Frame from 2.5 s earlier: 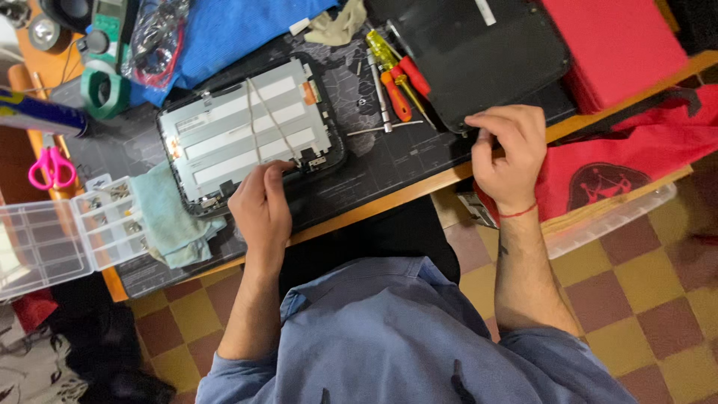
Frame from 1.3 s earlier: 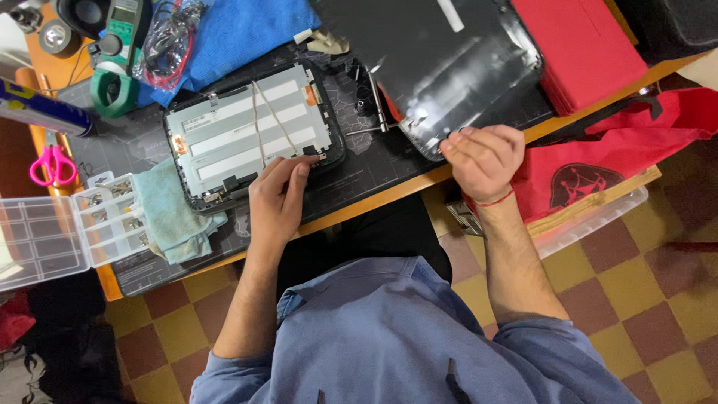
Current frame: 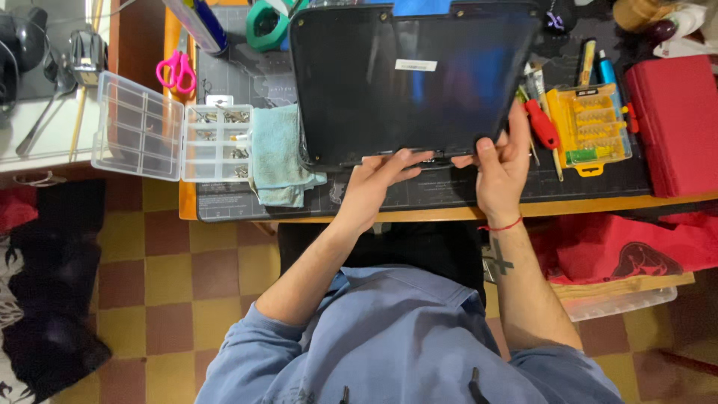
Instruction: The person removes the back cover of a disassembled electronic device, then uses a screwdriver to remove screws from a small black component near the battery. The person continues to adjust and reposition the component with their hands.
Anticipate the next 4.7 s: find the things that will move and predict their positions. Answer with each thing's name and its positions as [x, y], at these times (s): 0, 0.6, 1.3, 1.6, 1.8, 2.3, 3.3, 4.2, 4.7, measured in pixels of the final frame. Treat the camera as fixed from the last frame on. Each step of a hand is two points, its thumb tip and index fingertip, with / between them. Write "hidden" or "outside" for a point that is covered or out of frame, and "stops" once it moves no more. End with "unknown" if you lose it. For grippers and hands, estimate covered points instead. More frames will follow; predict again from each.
black plastic back cover: [412, 83] [405, 76] [400, 82] [407, 82] [406, 83] [402, 85] [393, 85] [395, 85] [392, 91]
left hand: [411, 153]/[417, 144] [347, 144]/[325, 112] [354, 162]/[319, 121] [360, 163]/[327, 122] [360, 164]/[324, 122] [365, 159]/[307, 104] [351, 157]/[293, 112] [353, 156]/[299, 110] [341, 158]/[290, 114]
right hand: [484, 136]/[515, 100] [475, 136]/[497, 100] [478, 138]/[500, 100] [480, 139]/[497, 106] [480, 138]/[495, 107] [482, 135]/[493, 103] [486, 139]/[489, 108] [472, 150]/[483, 110] [473, 161]/[467, 132]

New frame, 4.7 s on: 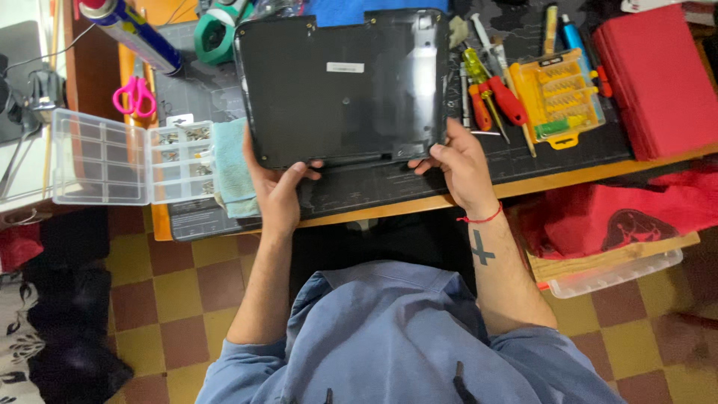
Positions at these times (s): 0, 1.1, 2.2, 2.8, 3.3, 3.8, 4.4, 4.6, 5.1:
black plastic back cover: [342, 88] [593, 75] [560, 71] stops
left hand: [301, 162]/[243, 125] [430, 155]/[438, 149] [351, 145]/[360, 138] [357, 154]/[364, 148] [371, 154]/[380, 150] [360, 150]/[374, 144] [359, 154]/[371, 146] [369, 152]/[375, 144] [368, 149]/[373, 141]
right hand: [435, 148]/[427, 119] [574, 155]/[573, 142] [573, 141]/[572, 154] [521, 125]/[517, 116] [523, 124]/[517, 107] [493, 126]/[486, 117] [418, 137]/[415, 134] [430, 121]/[424, 112] [430, 121]/[427, 119]

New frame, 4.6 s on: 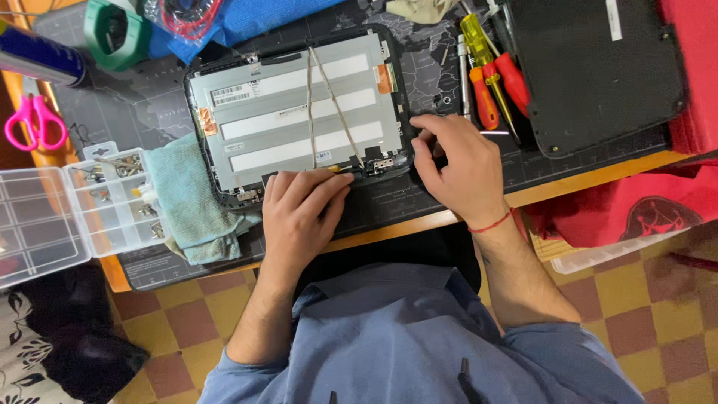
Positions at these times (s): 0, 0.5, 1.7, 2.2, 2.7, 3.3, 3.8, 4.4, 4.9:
left hand: [344, 186]/[350, 178] [343, 180]/[347, 170] [210, 174]/[190, 139] [213, 177]/[181, 144] [212, 179]/[183, 148] [211, 183]/[183, 152] [201, 187]/[175, 157] [259, 222]/[263, 219] [233, 218]/[245, 207]
right hand: [418, 136]/[410, 126] [418, 132]/[414, 129] [419, 143]/[408, 131] [421, 139]/[414, 122] [411, 156]/[415, 113] [383, 180]/[414, 109] [386, 174]/[414, 105] stops

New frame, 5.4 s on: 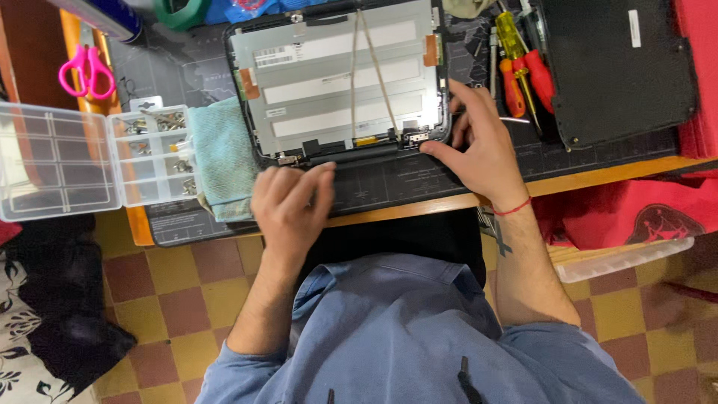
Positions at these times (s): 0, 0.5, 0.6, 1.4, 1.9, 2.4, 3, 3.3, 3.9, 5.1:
left hand: [324, 171]/[332, 166] [413, 140]/[409, 135] [413, 140]/[410, 136] [413, 145]/[406, 139] [410, 145]/[407, 145] [408, 151]/[399, 139] [411, 150]/[395, 143] [407, 146]/[394, 142] [404, 145]/[394, 142] [417, 148]/[406, 140]
right hand: [420, 147]/[450, 83] [424, 147]/[450, 84] [424, 147]/[449, 86] [428, 152]/[445, 87] [428, 153]/[444, 88] [428, 153]/[444, 88] [428, 154]/[442, 89] [428, 150]/[442, 96] stops

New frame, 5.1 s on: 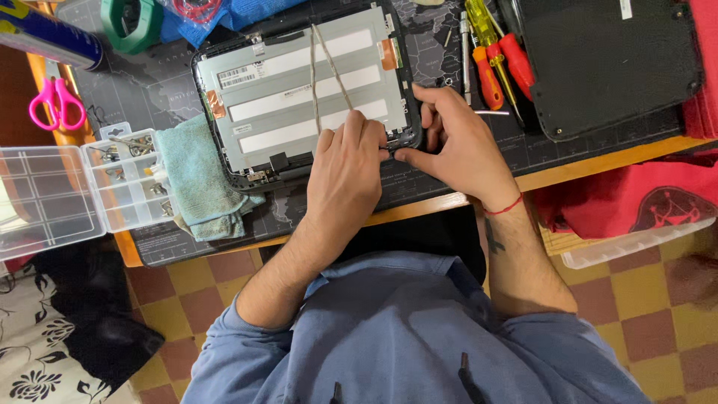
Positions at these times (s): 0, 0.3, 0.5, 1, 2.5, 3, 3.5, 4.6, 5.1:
left hand: [390, 151]/[376, 144] [385, 149]/[379, 154] [386, 151]/[381, 154] [378, 156]/[362, 155] [378, 150]/[381, 143] [386, 152]/[382, 143] [385, 152]/[379, 144] [380, 154]/[371, 139] [380, 152]/[368, 139]
right hand: [405, 156]/[413, 93] [405, 156]/[413, 92] [404, 156]/[413, 93] [405, 156]/[414, 92] [405, 159]/[414, 93] [406, 158]/[413, 93] [405, 158]/[412, 92] [416, 134]/[416, 92] [423, 142]/[416, 92]

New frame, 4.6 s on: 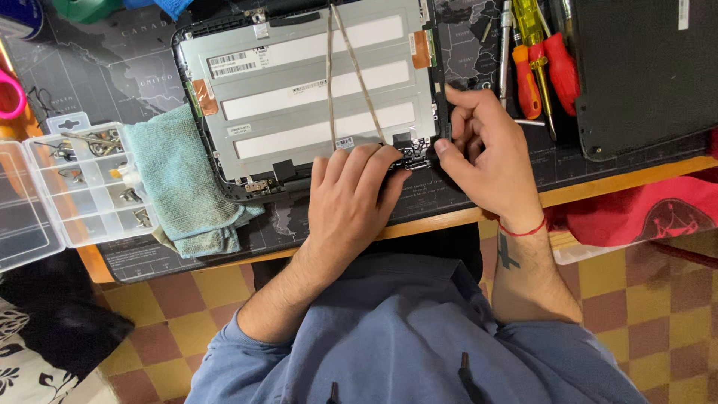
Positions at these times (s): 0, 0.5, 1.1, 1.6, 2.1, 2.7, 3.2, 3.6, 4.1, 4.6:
left hand: [404, 169]/[397, 153] [406, 167]/[395, 153] [407, 167]/[391, 157] [405, 163]/[389, 157] [404, 159]/[392, 159] [402, 164]/[407, 158] stops
right hand: [441, 143]/[446, 95] [449, 153]/[447, 96] [430, 172]/[447, 92] [422, 163]/[443, 95] [424, 147]/[441, 100] [453, 140]/[443, 97] [450, 139]/[443, 100] [451, 141]/[442, 102] [449, 142]/[445, 103] [436, 166]/[443, 99]

